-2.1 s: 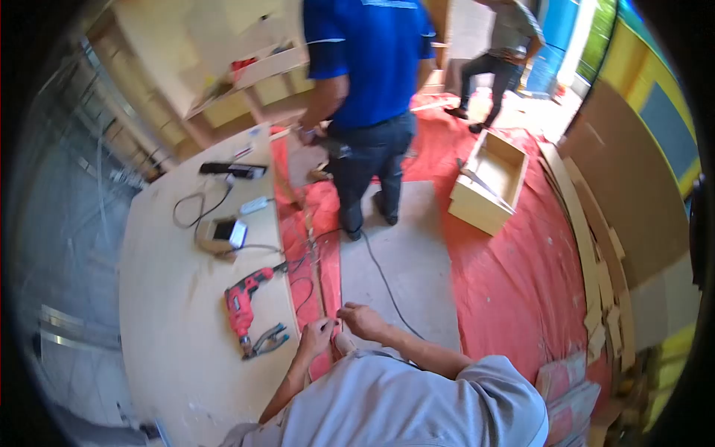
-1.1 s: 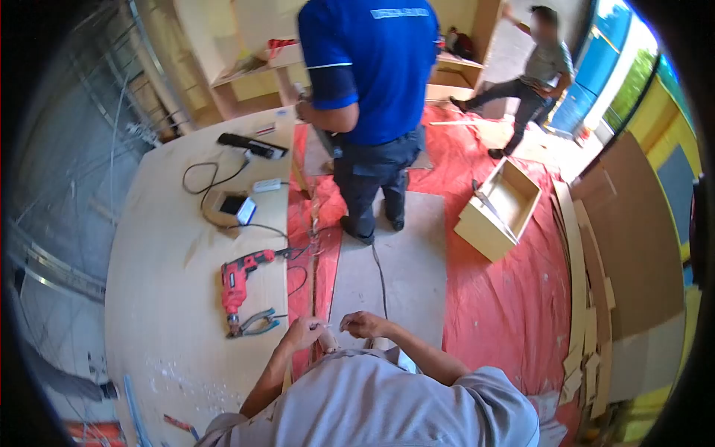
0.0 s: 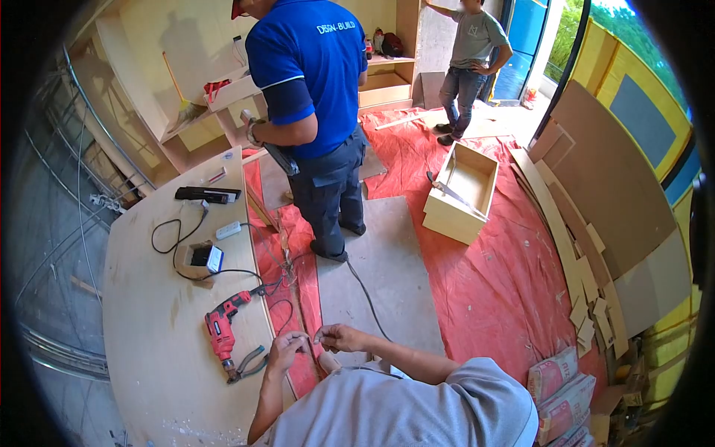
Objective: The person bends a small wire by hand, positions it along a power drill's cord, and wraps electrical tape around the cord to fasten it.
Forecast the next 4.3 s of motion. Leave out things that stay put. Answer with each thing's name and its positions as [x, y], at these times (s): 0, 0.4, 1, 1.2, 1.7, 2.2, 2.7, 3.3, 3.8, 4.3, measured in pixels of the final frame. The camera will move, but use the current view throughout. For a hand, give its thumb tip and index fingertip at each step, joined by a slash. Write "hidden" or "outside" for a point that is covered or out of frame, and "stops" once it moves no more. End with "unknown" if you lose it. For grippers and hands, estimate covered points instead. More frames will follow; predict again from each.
thin white wire: [312, 339] hidden hidden hidden [339, 282] [366, 292] [353, 301] [296, 316] [285, 311] [295, 308]
metal drill chuck key: hidden hidden [253, 380] [257, 378] [268, 374] [278, 355] [284, 346] [240, 299] [238, 283] [241, 295]
left hand: [302, 339]/[307, 337] [284, 342]/[287, 339] [245, 355]/[248, 353] [235, 355]/[237, 353] [263, 345]/[268, 351] [290, 338]/[298, 335] [286, 331]/[298, 329] [229, 298]/[235, 289] [224, 281]/[228, 276] [226, 281]/[228, 276]
right hand: [320, 341]/[315, 343] [331, 324]/[318, 324] [327, 312]/[325, 315] [327, 303]/[323, 306] [401, 232]/[393, 233] [445, 219]/[439, 222] [456, 209]/[448, 212] [368, 338]/[368, 339] [388, 303]/[386, 345] [343, 301]/[341, 320]

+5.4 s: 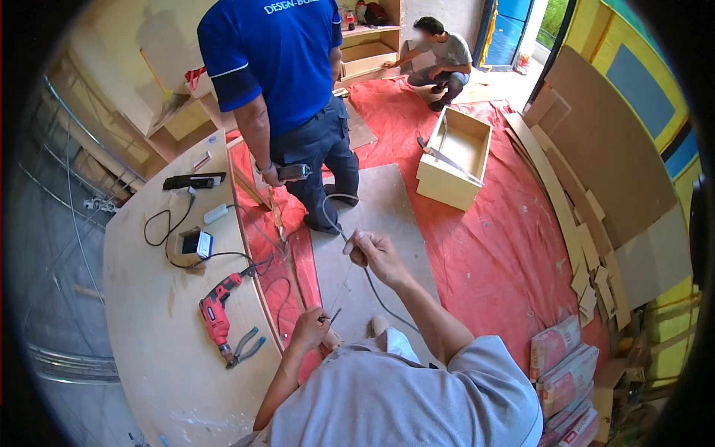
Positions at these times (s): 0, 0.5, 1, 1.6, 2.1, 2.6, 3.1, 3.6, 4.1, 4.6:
thin white wire: [345, 279] [348, 271] [345, 278] [354, 276] [356, 274] [361, 270] [347, 278] [330, 291] hidden hidden
metal drill chuck key: [331, 318] [309, 311] [302, 314] [302, 315] [301, 317] [298, 312] [299, 314] [259, 306] [323, 310] hidden
left hand: [327, 321]/[327, 316] [303, 312]/[306, 309] [304, 314]/[305, 312] [298, 310]/[300, 309] [307, 316]/[306, 314] [298, 312]/[298, 309] [297, 311]/[297, 307] [257, 298]/[258, 296] [325, 309]/[326, 302] [323, 305]/[326, 303]
right hand: [361, 230]/[348, 252] [380, 231]/[368, 250] [381, 230]/[368, 248] [388, 230]/[376, 246] [386, 235]/[375, 253] [393, 231]/[381, 249] [380, 248]/[373, 264] [385, 270]/[375, 282] [333, 308]/[327, 282] [333, 304]/[330, 314]

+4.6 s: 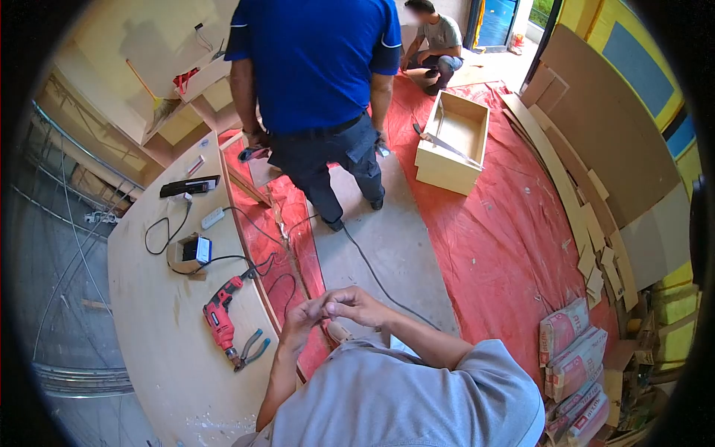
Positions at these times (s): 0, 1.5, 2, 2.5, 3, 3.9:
thin white wire: hidden [349, 291] [380, 286] [385, 291] [382, 295] [379, 297]
metal drill chuck key: hidden [330, 319] [357, 305] [356, 306] [354, 309] [353, 312]
left hand: [321, 307]/[324, 304] [329, 312]/[330, 309] [357, 301]/[358, 300] [360, 307]/[362, 304] [358, 311]/[359, 307] [358, 312]/[358, 310]
right hand: [328, 308]/[327, 318] [365, 277]/[355, 298] [409, 262]/[398, 282] [406, 275]/[398, 296] [399, 280]/[393, 298] [395, 281]/[390, 299]

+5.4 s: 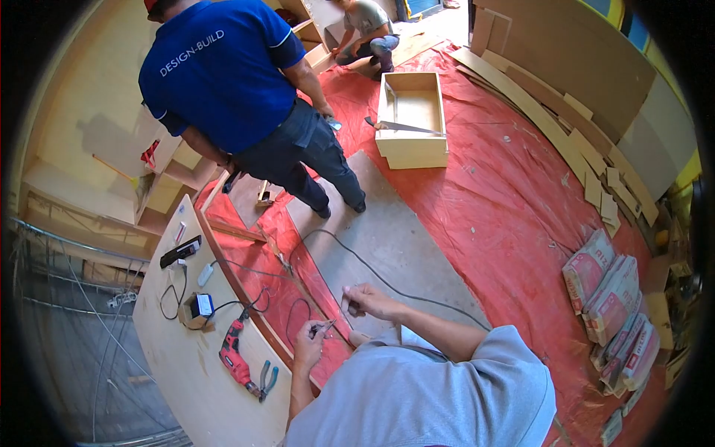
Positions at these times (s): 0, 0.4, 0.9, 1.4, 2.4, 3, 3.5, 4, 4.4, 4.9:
thin white wire: [340, 310] [350, 291] [323, 301] [297, 311] [287, 277] [319, 315] [292, 291] [256, 334] [238, 357] [242, 344]
metal drill chuck key: [320, 329] [329, 320] [293, 303] [272, 309] [283, 308] [313, 330] [266, 342] [228, 383] [230, 398] [238, 393]
left hand: [324, 329]/[325, 326] [327, 316]/[328, 316] [286, 297]/[290, 293] [268, 301]/[272, 298] [279, 300]/[288, 296] [315, 322]/[313, 323] [279, 333]/[282, 329] [240, 375]/[243, 374] [240, 390]/[242, 391] [245, 392]/[247, 393]
right hand: [345, 287]/[347, 311] [366, 246]/[360, 272] [314, 334]/[327, 345] [312, 294]/[321, 316] [324, 275]/[331, 303] [309, 308]/[314, 313] [305, 288]/[314, 293] [253, 314]/[256, 314] [235, 319]/[241, 317] [236, 295]/[243, 293]

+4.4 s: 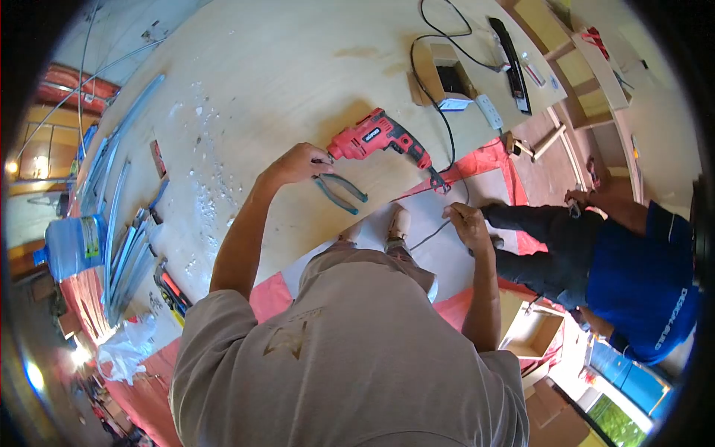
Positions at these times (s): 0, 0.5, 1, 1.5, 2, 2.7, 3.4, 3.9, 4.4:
thin white wire: [391, 190] [400, 177] [376, 175] [366, 183] [379, 198] [421, 201] [419, 200] [427, 201] [421, 206]
metal drill chuck key: [318, 161] [317, 157] [282, 157] [266, 178] [268, 194] stops
left hand: [330, 171]/[327, 168] [320, 160]/[318, 158] [291, 159]/[288, 158] [273, 178]/[273, 178] [351, 188]/[351, 179] [411, 194]/[410, 193] [410, 192]/[409, 192] [424, 198]/[422, 201] [417, 209]/[410, 212]
right hand: [450, 210]/[448, 215] [469, 188]/[466, 194] [464, 192]/[460, 197] [454, 185]/[450, 186] [420, 206]/[417, 204] [435, 203]/[435, 195] [439, 206]/[440, 201] [434, 208]/[429, 202] [437, 207]/[435, 203]

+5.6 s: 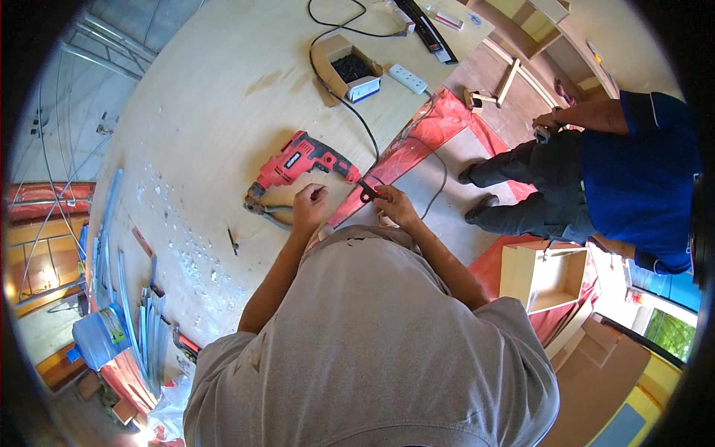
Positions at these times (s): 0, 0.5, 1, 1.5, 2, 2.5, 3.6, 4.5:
red corded power drill: [293, 160] [291, 160] [285, 163] [291, 159] [295, 160] [297, 158] [284, 152] [297, 136]
thin white wire: [343, 190] [342, 189] [350, 185] [319, 164] [344, 205] [340, 211] [321, 181] [332, 178]
left hand: [325, 189]/[325, 189] [325, 189]/[324, 187] [332, 187]/[328, 187] [301, 174]/[300, 174] [326, 202]/[326, 203] [321, 217]/[318, 217] [305, 188]/[305, 189] [316, 185]/[317, 184]
right hand: [376, 202]/[376, 189] [374, 202]/[373, 190] [373, 199]/[371, 185] [386, 200]/[377, 190] [397, 207]/[395, 195] [393, 197]/[390, 191] [395, 192]/[398, 186] [381, 188]/[382, 177]

